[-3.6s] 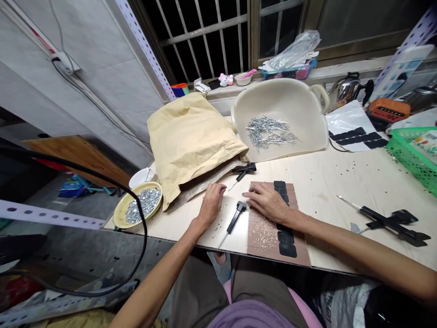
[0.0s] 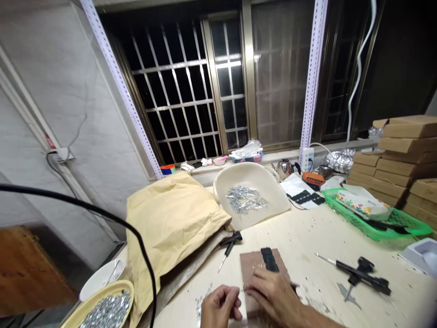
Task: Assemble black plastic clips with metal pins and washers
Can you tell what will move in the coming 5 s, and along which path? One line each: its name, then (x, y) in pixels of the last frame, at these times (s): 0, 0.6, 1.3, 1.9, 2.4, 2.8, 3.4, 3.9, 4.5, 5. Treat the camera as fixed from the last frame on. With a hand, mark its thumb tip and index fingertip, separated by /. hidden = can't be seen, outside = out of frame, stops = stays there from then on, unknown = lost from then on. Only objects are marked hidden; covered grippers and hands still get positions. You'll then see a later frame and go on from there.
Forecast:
black plastic clip with metal pin: (273, 284) (291, 289) (300, 271) (300, 247) (315, 280) (300, 255) (300, 254) (308, 276) (319, 257) (326, 242)
left hand: (239, 284)/(240, 302) (255, 287)/(256, 297) (262, 279)/(264, 288) (270, 299)/(261, 273) (269, 298)/(261, 272) (269, 298)/(261, 274) (268, 298)/(261, 274) (269, 298)/(261, 276) (234, 284)/(231, 268) (212, 288)/(214, 284)
right hand: (249, 289)/(247, 294) (265, 291)/(264, 290) (279, 270)/(276, 270) (286, 264)/(286, 270) (286, 272)/(286, 279) (278, 253)/(279, 259) (279, 259)/(279, 262) (286, 282)/(284, 284) (307, 260)/(311, 262) (227, 261)/(231, 263)

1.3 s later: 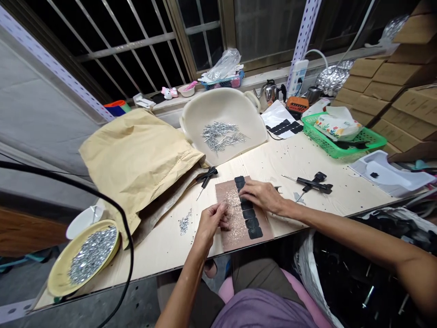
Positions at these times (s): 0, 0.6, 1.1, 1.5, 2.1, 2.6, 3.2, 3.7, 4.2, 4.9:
black plastic clip with metal pin: (262, 192) (265, 175) (273, 197) (264, 181) (265, 180) (268, 194) (279, 179) (289, 167) stops
black plastic clip with metal pin: (207, 179) (207, 179) (207, 179) (207, 179) (207, 179) (207, 179) (207, 179) (210, 180) (209, 183) (225, 199)
left hand: (226, 204)/(229, 208) (235, 214)/(229, 199) (234, 214)/(229, 198) (234, 214)/(228, 199) (233, 214)/(229, 199) (234, 213)/(229, 200) (202, 211)/(200, 200) (185, 216)/(187, 213) (185, 209)/(188, 211) (192, 204)/(193, 204)
right hand: (242, 195)/(240, 195) (250, 190)/(250, 194) (249, 195)/(249, 199) (244, 182)/(246, 186) (245, 187)/(245, 188) (248, 202)/(247, 203) (268, 184)/(271, 185) (199, 195)/(203, 195) (193, 186)/(188, 186) (204, 204)/(200, 204)

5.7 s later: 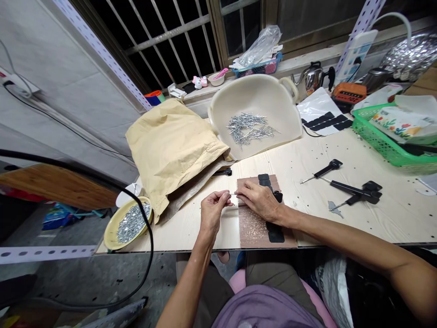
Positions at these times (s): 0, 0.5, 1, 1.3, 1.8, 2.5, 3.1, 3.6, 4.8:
black plastic clip with metal pin: (261, 196) (266, 200) (296, 179) (297, 196) (294, 174) (293, 185) (328, 176) stops
black plastic clip with metal pin: (223, 172) (223, 172) (223, 172) (223, 172) (223, 172) (223, 172) (223, 172) (221, 174) (250, 191)
left hand: (229, 193)/(229, 193) (239, 194)/(237, 195) (253, 196)/(250, 189) (250, 198)/(251, 189) (250, 198)/(251, 188) (248, 200)/(251, 188) (242, 203)/(247, 196) (192, 188)/(196, 184) (205, 205)/(209, 206)
right hand: (239, 196)/(237, 195) (246, 197)/(244, 198) (274, 178)/(273, 179) (275, 196)/(275, 199) (275, 186)/(274, 191) (277, 188)/(276, 194) (235, 178)/(238, 179) (216, 177)/(214, 177) (236, 194)/(232, 194)

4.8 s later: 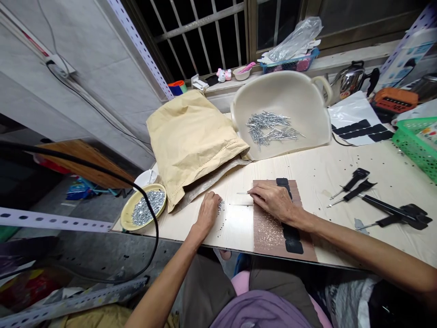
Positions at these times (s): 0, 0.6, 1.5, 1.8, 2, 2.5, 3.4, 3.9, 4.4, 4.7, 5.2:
black plastic clip with metal pin: (270, 194) (273, 197) (283, 200) (283, 200) (282, 199) (282, 202) (299, 203) (316, 182) (317, 204) (312, 190) (312, 173)
left hand: (218, 201)/(222, 203) (239, 193)/(238, 192) (252, 197)/(251, 194) (252, 196)/(251, 194) (252, 196)/(251, 194) (256, 198)/(255, 196) (270, 197)/(268, 193) (271, 200)/(270, 189) stops
right hand: (254, 195)/(249, 194) (255, 198)/(247, 194) (264, 198)/(263, 198) (264, 198)/(263, 198) (263, 198)/(263, 198) (263, 199)/(263, 199) (280, 199)/(277, 197) (296, 184)/(295, 186) (298, 199)/(298, 204) (295, 192)/(295, 196) (290, 180)/(291, 184)

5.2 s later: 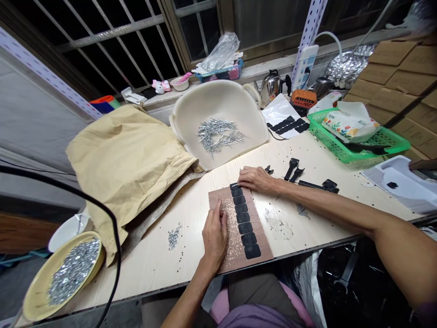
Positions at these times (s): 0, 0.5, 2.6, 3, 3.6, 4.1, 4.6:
black plastic clip with metal pin: (259, 176) (301, 183) (304, 173) stops
bunch of black plastic clips: hidden hidden (162, 205) (156, 210) (146, 213) (138, 225) (125, 242)
right hand: (240, 190)/(243, 192) (270, 194)/(271, 193) (161, 190)/(161, 184) (169, 202)/(174, 198) (155, 204)/(163, 205) (151, 212)/(154, 216) (182, 218)/(186, 215)

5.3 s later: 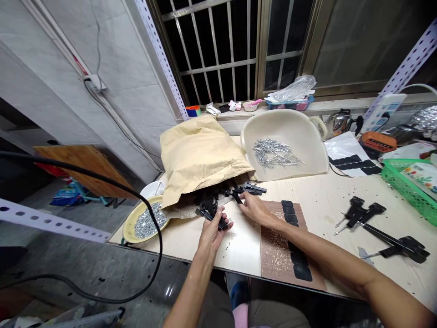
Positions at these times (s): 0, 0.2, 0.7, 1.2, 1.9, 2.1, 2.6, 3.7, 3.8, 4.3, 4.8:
bunch of black plastic clips: (212, 214) (219, 213) (218, 211) (228, 208) (227, 198) (229, 200) (237, 195) (239, 205) (241, 206) (249, 208) (244, 206)
thin metal pin: hidden hidden hidden hidden hidden hidden (275, 155) (271, 177) (266, 186) (259, 183) (251, 189)
left hand: (223, 207)/(224, 209) (228, 204)/(229, 205) (234, 211)/(229, 210) (239, 206)/(235, 199) (243, 199)/(237, 194) (245, 199)/(238, 196) (253, 195)/(247, 193) (254, 207)/(250, 205) (254, 209)/(250, 206) (257, 211)/(253, 205) (255, 203)/(249, 199)
right hand: (241, 204)/(240, 198) (235, 213)/(232, 206) (241, 195)/(238, 196) (253, 193)/(251, 186) (277, 159)/(274, 160) (275, 160)/(274, 163) (277, 158)/(276, 159) (277, 179)/(274, 181) (271, 185)/(268, 186) (265, 184)/(259, 178) (262, 167)/(265, 167)

